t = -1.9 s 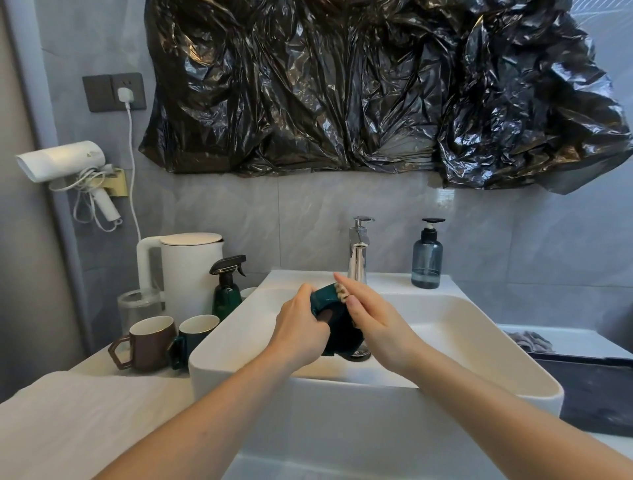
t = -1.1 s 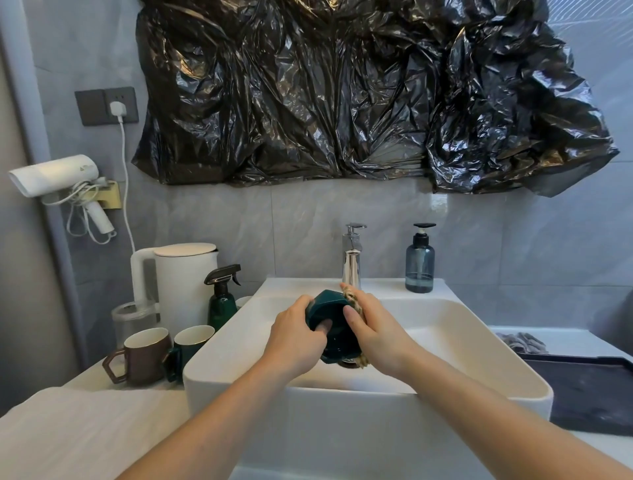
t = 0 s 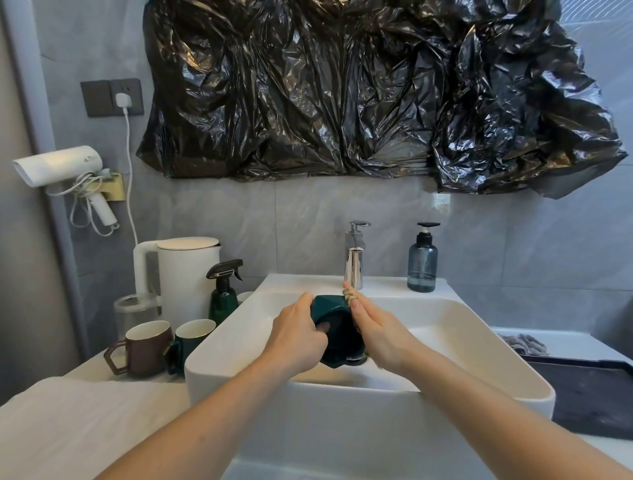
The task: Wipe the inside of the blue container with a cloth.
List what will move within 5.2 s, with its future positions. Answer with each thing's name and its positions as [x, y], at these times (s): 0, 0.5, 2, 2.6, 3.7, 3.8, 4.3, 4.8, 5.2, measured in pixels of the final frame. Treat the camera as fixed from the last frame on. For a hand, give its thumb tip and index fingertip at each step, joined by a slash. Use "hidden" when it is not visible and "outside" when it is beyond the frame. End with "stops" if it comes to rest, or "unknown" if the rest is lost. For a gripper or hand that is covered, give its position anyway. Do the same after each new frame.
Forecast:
beige checkered cloth: [349, 296] [344, 302] [362, 348] [329, 304] [361, 358] [337, 294] [365, 360] [341, 291] [336, 294]
right hand: [352, 295]/[342, 280] [349, 305]/[337, 277] [351, 295]/[334, 297] [338, 305]/[321, 291] [350, 295]/[333, 295] [344, 301]/[329, 285] [356, 294]/[339, 300] [347, 297]/[330, 289] [343, 298]/[326, 285]

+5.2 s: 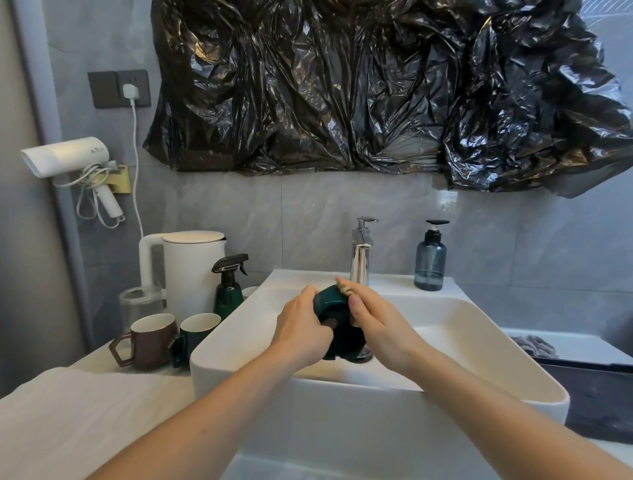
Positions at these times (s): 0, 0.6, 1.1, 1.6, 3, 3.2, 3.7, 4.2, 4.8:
beige checkered cloth: [344, 291] [365, 356] [365, 358] [343, 293] [373, 361] [369, 359] [364, 358] [361, 312] [364, 296]
left hand: [327, 323]/[324, 303] [328, 319]/[325, 300] [332, 315]/[324, 298] [334, 328]/[333, 304] [335, 321]/[329, 299] [330, 324]/[325, 301] [327, 315]/[316, 294] [332, 321]/[323, 301] [334, 310]/[325, 295]
right hand: [351, 295]/[334, 281] [354, 293]/[340, 281] [359, 291]/[346, 276] [350, 293]/[334, 285] [360, 290]/[341, 292] [351, 296]/[339, 283] [354, 293]/[346, 273] [359, 294]/[342, 269] [353, 292]/[343, 274]

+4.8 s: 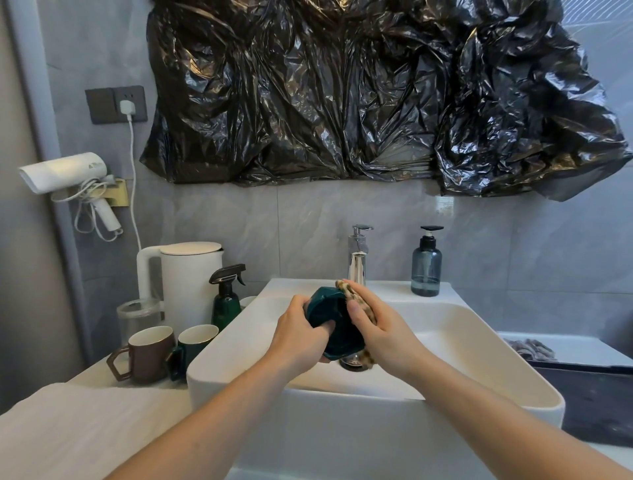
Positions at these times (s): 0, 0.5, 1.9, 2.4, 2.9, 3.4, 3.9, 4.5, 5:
beige checkered cloth: [359, 305] [362, 349] [368, 356] [365, 357] [361, 358] [358, 301] [361, 351] [343, 303] [341, 303]
left hand: [330, 319]/[321, 304] [328, 317]/[314, 296] [333, 320]/[321, 297] [335, 322]/[326, 302] [333, 313]/[318, 290] [340, 325]/[330, 290] [332, 313]/[320, 300] [344, 320]/[331, 307] [340, 320]/[329, 308]
right hand: [348, 301]/[338, 283] [349, 297]/[334, 285] [356, 299]/[337, 305] [350, 302]/[334, 296] [353, 299]/[335, 305] [352, 303]/[339, 291] [346, 306]/[335, 288] [343, 309]/[333, 284] [342, 309]/[330, 283]

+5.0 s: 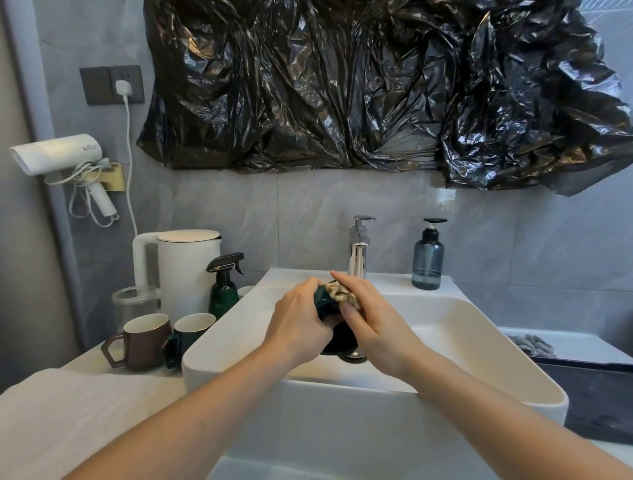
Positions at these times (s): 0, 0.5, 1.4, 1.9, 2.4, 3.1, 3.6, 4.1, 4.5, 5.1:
dark teal faceted container: [334, 322] [336, 314] [334, 313] [334, 309] [335, 316] [332, 322] [334, 318] [334, 318] [334, 315] [331, 312]
beige checkered cloth: [341, 294] [364, 350] [355, 287] [362, 347] [369, 350] [346, 297] [351, 291] [349, 288] [365, 354] [361, 352]
right hand: [342, 300]/[331, 273] [354, 291]/[346, 293] [349, 293]/[338, 275] [354, 290]/[340, 285] [352, 293]/[338, 285] [338, 301]/[333, 281] [346, 293]/[333, 283] [346, 290]/[335, 276] [354, 289]/[341, 296] [348, 292]/[335, 287]

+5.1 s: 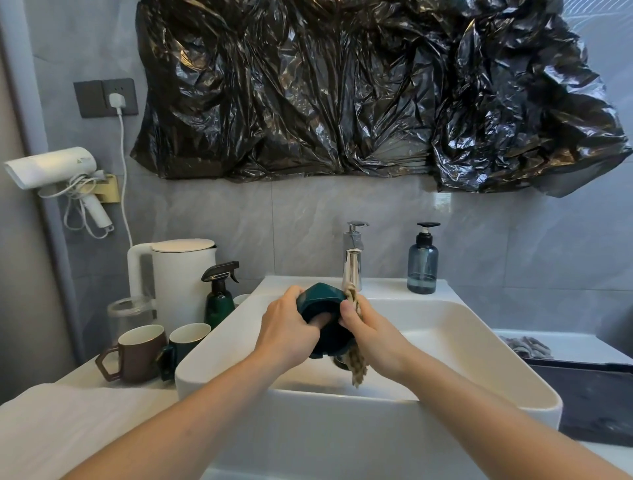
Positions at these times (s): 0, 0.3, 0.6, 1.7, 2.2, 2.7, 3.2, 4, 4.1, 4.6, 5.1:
dark teal faceted container: [325, 319] [332, 332] [324, 320] [322, 312] [305, 307] [329, 319] [326, 326] [281, 334] [283, 332] [285, 338] [285, 337]
beige checkered cloth: [355, 359] [340, 300] [352, 361] [348, 353] [330, 308] [357, 351] [362, 373] [347, 327] [346, 333] [359, 344] [304, 263]
left hand: [328, 312]/[314, 298] [337, 322]/[327, 307] [325, 312]/[312, 294] [320, 309]/[315, 303] [309, 321]/[320, 317] [323, 324]/[322, 325] [312, 316]/[304, 306] [267, 326]/[260, 315] [267, 326]/[262, 320] [268, 331]/[266, 329] [269, 323]/[265, 324]
right hand: [341, 299]/[328, 294] [338, 303]/[330, 280] [342, 297]/[331, 302] [343, 299]/[333, 294] [320, 325]/[327, 272] [358, 281]/[334, 289] [354, 297]/[332, 322] [343, 295]/[331, 303] [337, 303]/[328, 310] [339, 305]/[335, 315] [296, 262]/[305, 269]

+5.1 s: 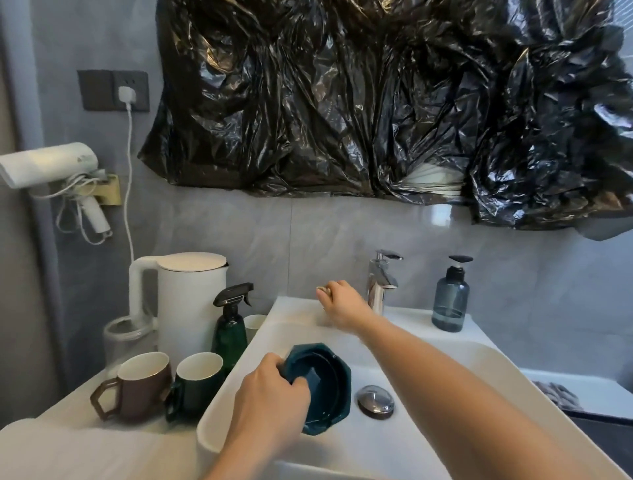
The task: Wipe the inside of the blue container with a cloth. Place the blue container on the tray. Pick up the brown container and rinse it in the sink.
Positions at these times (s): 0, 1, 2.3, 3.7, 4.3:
dark teal faceted container: [316, 387] [438, 389] [605, 448] hidden outside
beige checkered cloth: [325, 291] [339, 315] stops
round brown ceramic container: hidden hidden outside outside [411, 354]
left hand: [298, 369]/[293, 370] [432, 384]/[439, 370] [501, 433]/[496, 449] [488, 412]/[491, 438] [404, 325]/[410, 352]
right hand: [318, 290]/[325, 296] [475, 363]/[451, 364] outside outside [445, 343]/[434, 337]

